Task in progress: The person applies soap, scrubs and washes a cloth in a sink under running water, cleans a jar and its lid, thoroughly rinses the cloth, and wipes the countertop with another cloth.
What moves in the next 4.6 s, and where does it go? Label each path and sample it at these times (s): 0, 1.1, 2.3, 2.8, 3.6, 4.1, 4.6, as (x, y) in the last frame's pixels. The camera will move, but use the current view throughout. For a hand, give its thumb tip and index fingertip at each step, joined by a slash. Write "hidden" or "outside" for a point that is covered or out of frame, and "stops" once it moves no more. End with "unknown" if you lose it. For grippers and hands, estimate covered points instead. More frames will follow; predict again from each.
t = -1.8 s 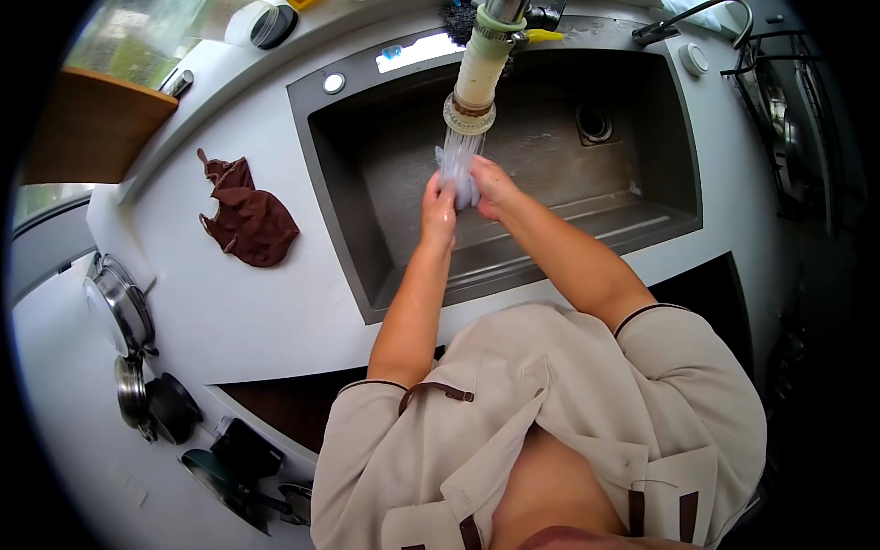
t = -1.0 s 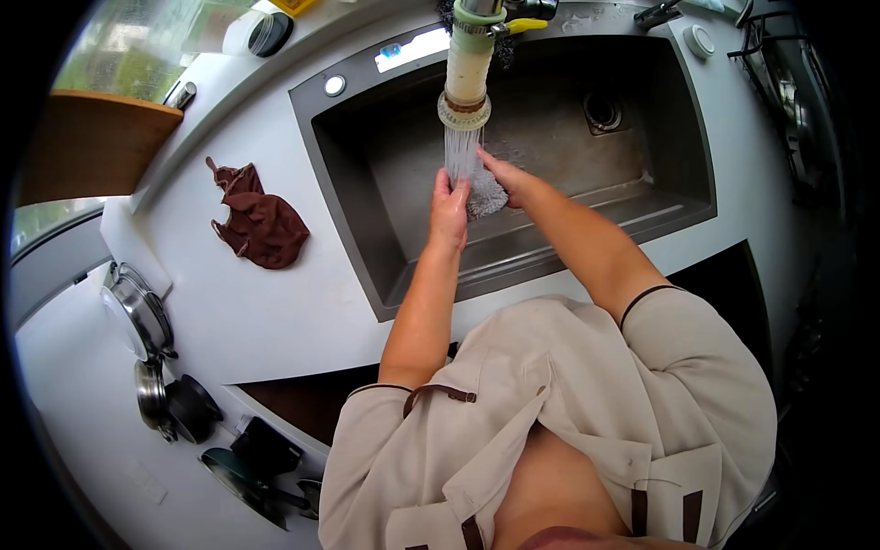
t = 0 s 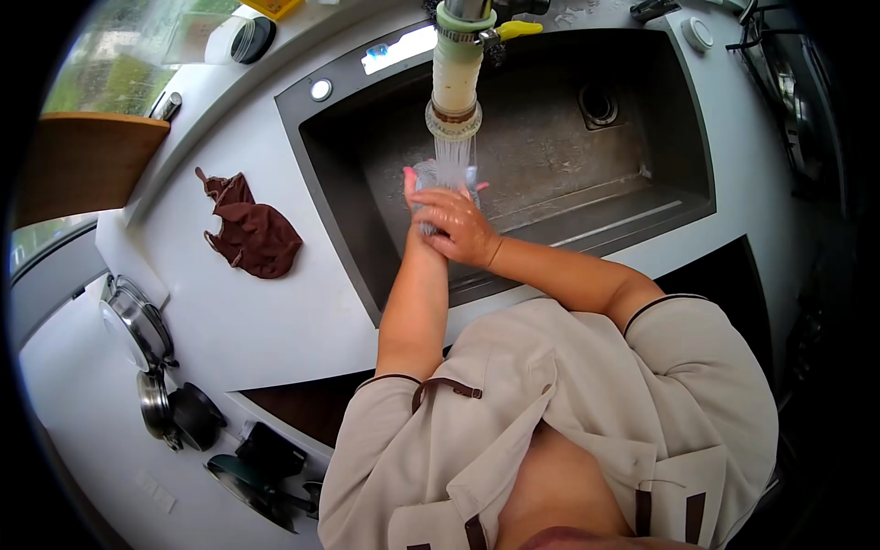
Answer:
grey fluffy cloth: (440, 179) (459, 198) (443, 201) (427, 223) (462, 190) (441, 201) (458, 191)
left hand: (419, 168)/(441, 160) (437, 171)/(453, 163) (427, 163)/(450, 158) (452, 164)/(468, 160) (439, 165)/(456, 158) (424, 177)/(464, 166) (428, 158)/(459, 149)
right hand: (426, 227)/(417, 200) (450, 155)/(455, 147) (421, 169)/(434, 160) (418, 231)/(430, 214) (448, 146)/(455, 147) (430, 184)/(431, 163) (438, 150)/(449, 146)

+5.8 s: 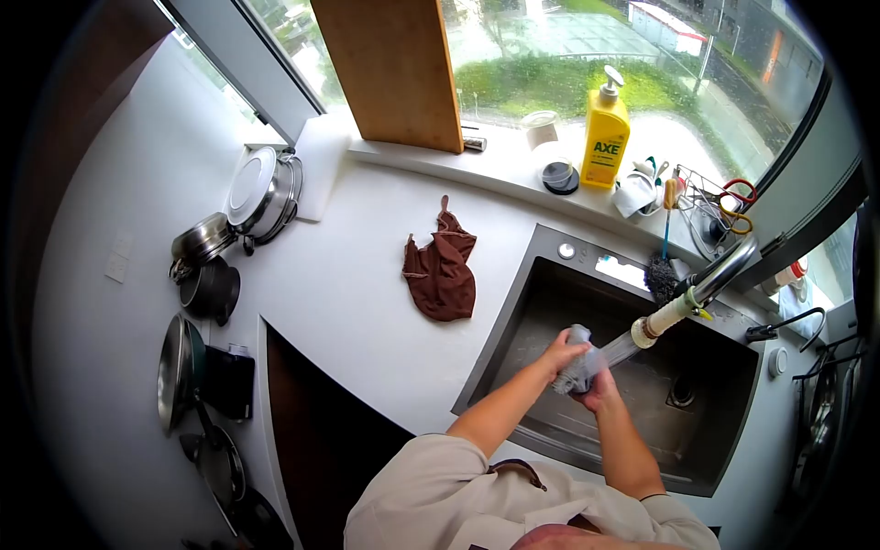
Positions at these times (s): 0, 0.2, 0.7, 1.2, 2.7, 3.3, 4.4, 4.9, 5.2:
grey fluffy cloth: (579, 364) (590, 361) (596, 366) (605, 363) (593, 363) (616, 378) (590, 357) stops
left hand: (589, 343)/(581, 332) (593, 378)/(601, 345) (595, 350)/(597, 346) (613, 378)/(613, 366) (597, 352)/(606, 351) (616, 386)/(631, 362) (600, 335)/(614, 336) (610, 354)/(609, 366) (591, 359)/(589, 348)
right hand: (596, 350)/(574, 353) (600, 354)/(577, 354) (596, 343)/(579, 342) (597, 340)/(588, 334) (603, 340)/(601, 332) (628, 357)/(595, 361) (588, 354)/(593, 348) (591, 366)/(598, 358) (608, 348)/(602, 351)

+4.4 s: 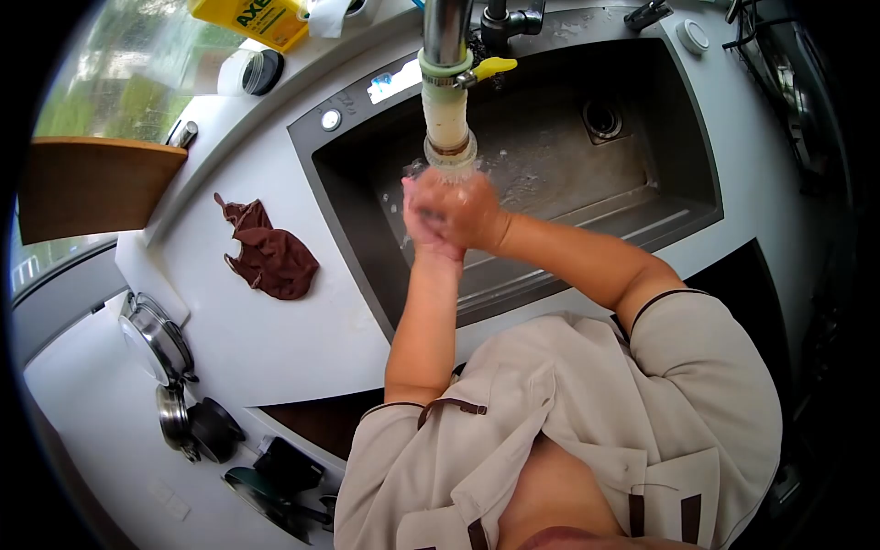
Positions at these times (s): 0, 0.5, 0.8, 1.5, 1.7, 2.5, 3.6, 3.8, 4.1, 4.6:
grey fluffy cloth: (429, 213) (448, 199) (457, 193) (455, 205) (462, 207) (453, 207) (479, 220) (468, 217) (457, 210) (467, 215)
left hand: (419, 180)/(437, 165) (467, 171)/(477, 183) (450, 194)/(443, 180) (447, 218)/(441, 191) (448, 218)/(448, 197) (447, 205)/(446, 184) (452, 211)/(454, 207) (455, 216)/(457, 204) (412, 217)/(398, 200) (425, 208)/(451, 196)
right hand: (425, 212)/(419, 205) (437, 225)/(435, 211) (463, 163)/(463, 167) (455, 207)/(453, 186) (461, 204)/(467, 192) (460, 202)/(450, 183) (464, 208)/(465, 196) (466, 205)/(477, 187) (493, 188)/(496, 184) (481, 187)/(476, 182)

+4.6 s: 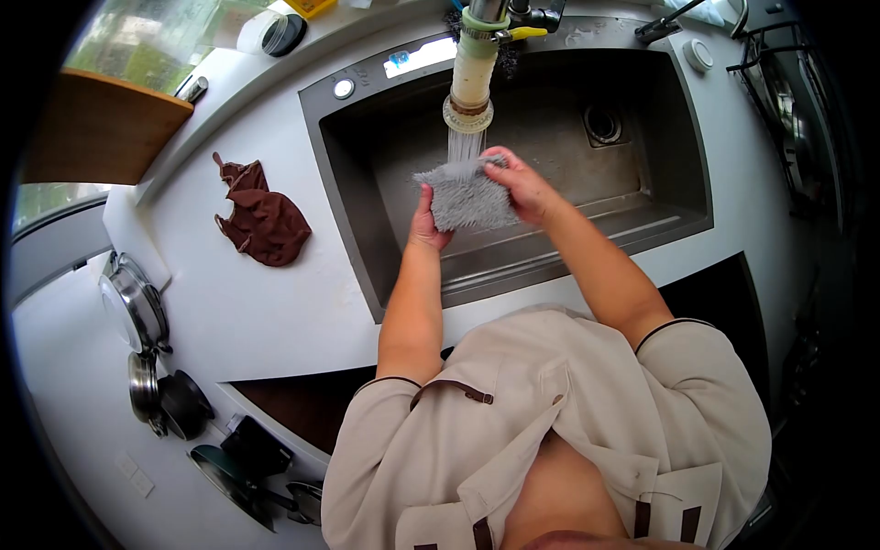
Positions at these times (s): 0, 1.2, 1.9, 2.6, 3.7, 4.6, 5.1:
grey fluffy cloth: (467, 194) (455, 190) (450, 194) (484, 190) (460, 202) (475, 195) (481, 207)
left hand: (426, 183)/(452, 176) (464, 177)/(479, 172) (450, 177)/(469, 183) (480, 188)/(472, 176) (421, 176)/(430, 180) (450, 175)/(456, 174) (301, 190)/(296, 178)
right hand: (486, 165)/(480, 161) (454, 179)/(465, 176) (438, 200)/(446, 188) (485, 148)/(455, 165) (457, 179)/(457, 164) (475, 159)/(472, 156) (475, 175)/(471, 174)

